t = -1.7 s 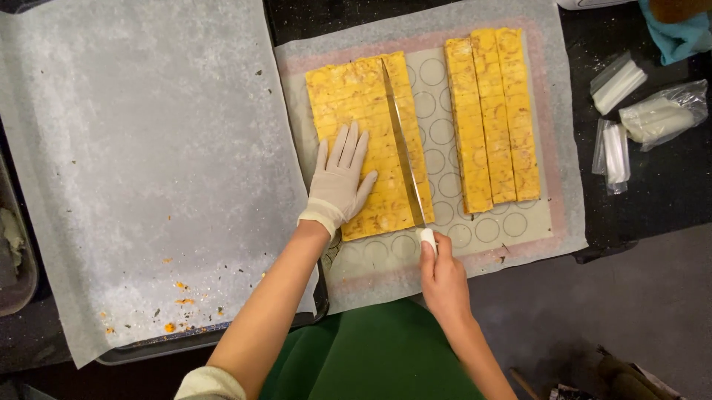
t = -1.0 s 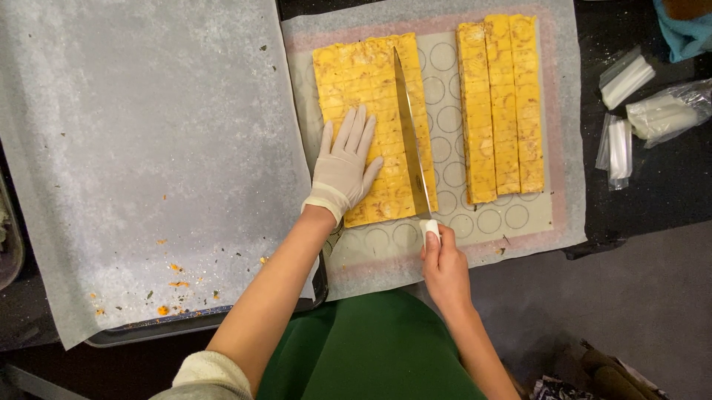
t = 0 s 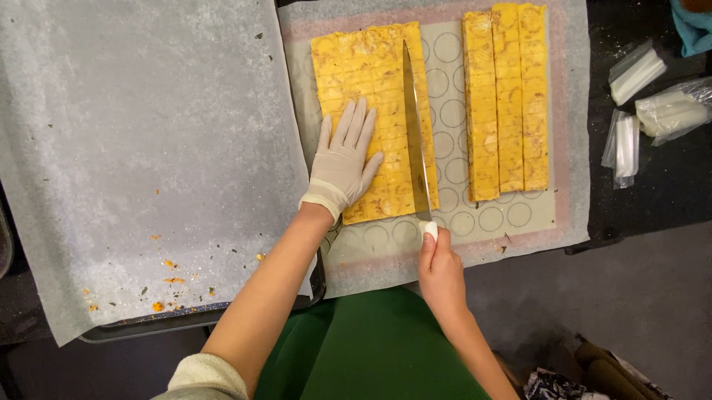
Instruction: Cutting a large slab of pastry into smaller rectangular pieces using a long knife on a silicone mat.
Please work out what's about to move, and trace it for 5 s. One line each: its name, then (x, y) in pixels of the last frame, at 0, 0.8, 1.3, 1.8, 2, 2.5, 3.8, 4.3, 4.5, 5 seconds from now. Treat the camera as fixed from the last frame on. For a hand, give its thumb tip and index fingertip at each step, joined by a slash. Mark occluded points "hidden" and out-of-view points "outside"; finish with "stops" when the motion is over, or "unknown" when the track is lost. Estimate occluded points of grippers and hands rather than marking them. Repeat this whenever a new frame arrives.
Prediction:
long knife with white handle: (417, 153) (415, 162) (412, 161) (411, 161) (409, 162) (408, 159) (399, 62) (409, 56) (415, 134) (422, 180)
left hand: (382, 154)/(374, 111) (444, 80)/(430, 32) (455, 79)/(442, 32) (452, 79)/(443, 31) (450, 78)/(443, 30) (450, 79)/(443, 28) (389, 67)/(380, 25) stops
right hand: (428, 237)/(427, 238) (423, 240)/(428, 243) (419, 240)/(426, 240) (417, 242)/(425, 238) (416, 242)/(423, 237) (417, 238)/(422, 233) (409, 140)/(421, 147) (417, 123)/(426, 130) (420, 204)/(430, 206) (426, 265)/(435, 262)

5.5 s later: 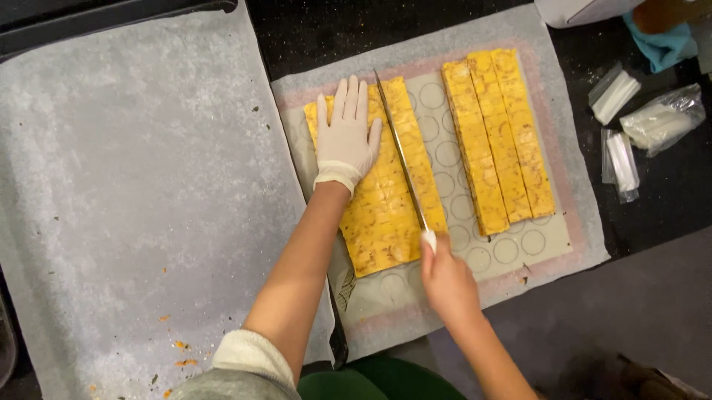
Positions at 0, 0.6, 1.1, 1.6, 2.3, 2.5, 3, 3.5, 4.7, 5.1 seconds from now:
long knife with white handle: (405, 167) (395, 128) (413, 177) (430, 264) (424, 224) (451, 217) (396, 210) (394, 206) (392, 202) (389, 200)
yellow pastry strip: (415, 161) (415, 161) (415, 161) (415, 161) (423, 162) (448, 151) stops
left hand: (376, 118)/(361, 80) (385, 142)/(371, 99) (388, 141)/(374, 103) (390, 139)/(374, 99) (371, 130)/(361, 95) (354, 134)/(340, 100) (361, 161)/(347, 122) (360, 161)/(347, 122) (361, 161)/(347, 121) (348, 132)/(338, 100)
right hand: (421, 249)/(430, 243) (410, 204)/(420, 208) (427, 246)/(433, 250) (447, 352)/(459, 359) (455, 315)/(462, 320) (470, 298)/(477, 308) (421, 293)/(426, 301) (419, 290)/(420, 300) (411, 290)/(417, 296) (406, 290)/(417, 294)

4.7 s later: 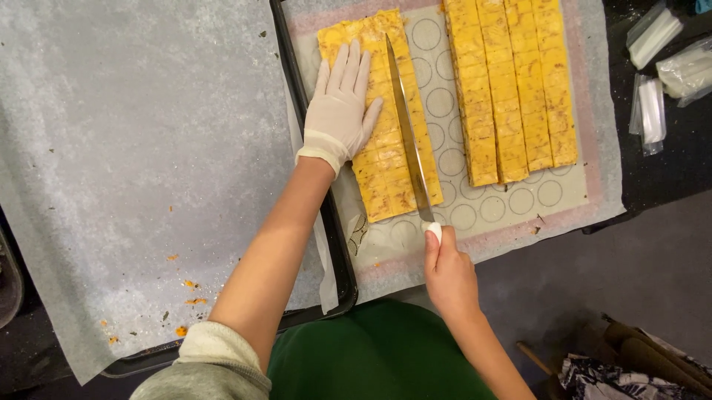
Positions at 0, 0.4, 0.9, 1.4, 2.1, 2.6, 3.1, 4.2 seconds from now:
long knife with white handle: (412, 147) (409, 144) (412, 155) (409, 156) (411, 160) (409, 163) (408, 163) (407, 146)
left hand: (382, 98)/(368, 52) (372, 62)/(361, 24) (446, 45)/(431, 0) outside (461, 67)/(447, 21) (461, 71)/(449, 25) (457, 75)/(443, 29) (368, 55)/(358, 14)

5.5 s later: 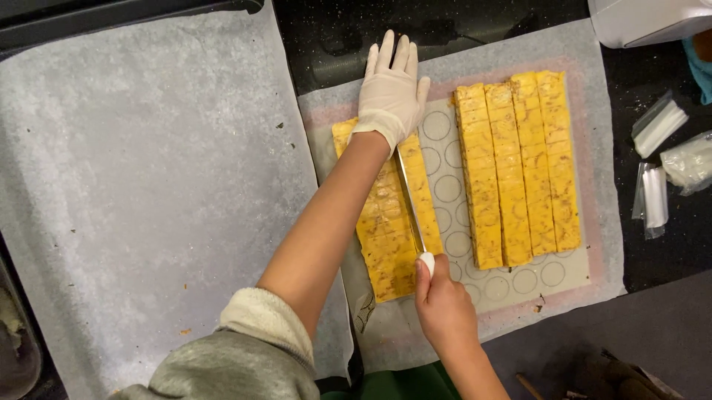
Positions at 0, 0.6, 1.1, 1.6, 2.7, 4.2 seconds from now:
long knife with white handle: (408, 194) (410, 193) (417, 221) (422, 257) hidden (400, 144)
left hand: (425, 79)/(412, 44) (411, 91)/(391, 48) (396, 176)/(391, 138) (396, 178)/(390, 139) unknown
right hand: (418, 268)/(428, 268) (423, 260)/(428, 269) (428, 300)/(434, 306) (436, 349)/(446, 346) (452, 307)/(448, 287) (403, 226)/(421, 208)

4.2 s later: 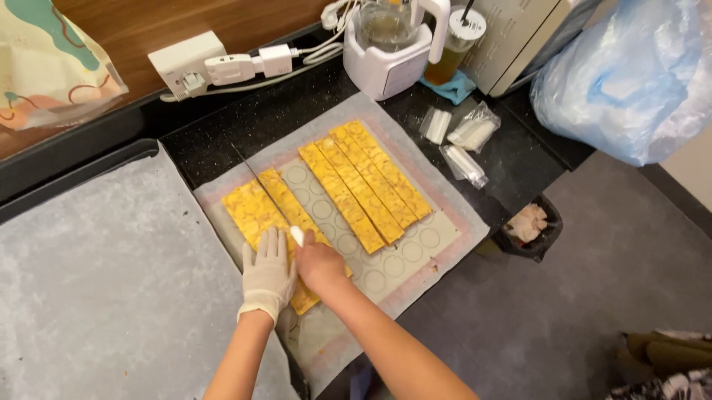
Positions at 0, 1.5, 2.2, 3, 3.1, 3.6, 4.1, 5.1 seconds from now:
long knife with white handle: (270, 198) (335, 290) (315, 286) (280, 231) (274, 222) (299, 253) (283, 233) (285, 236)
right hand: (295, 251)/(312, 239) (364, 353)/(377, 350) (349, 352)/(365, 339) (312, 289)/(330, 283) (306, 278)/(324, 270) (335, 326)/(353, 320) (313, 290)/(333, 280) (316, 293)/(331, 289)

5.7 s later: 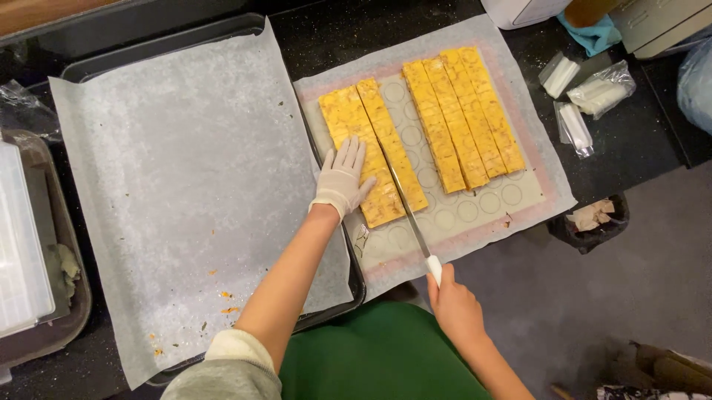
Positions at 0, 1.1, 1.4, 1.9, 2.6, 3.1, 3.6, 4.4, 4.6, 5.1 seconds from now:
long knife with white handle: (409, 213) (378, 140) (380, 143) (407, 199) (424, 238) (419, 201) (412, 153) (379, 168) stops
yellow pastry strip: (392, 144) (392, 144) (392, 144) (392, 144) (392, 144) (401, 133) (415, 126) stops
left hand: (375, 177)/(364, 142) (380, 91)/(366, 65) (380, 92)/(366, 67) (405, 148)/(391, 121) (421, 181)/(407, 154) (386, 178)/(369, 150) (380, 180)/(357, 151) (373, 215)/(348, 191) stops
right hand: (427, 274)/(441, 280) (392, 189)/(405, 190) (394, 192)/(405, 193) (429, 259)/(439, 262) (440, 303)/(455, 307) (434, 263)/(447, 264) (430, 217)/(443, 221) (405, 242)/(410, 244) (401, 237)/(406, 240) (403, 236)/(407, 240)

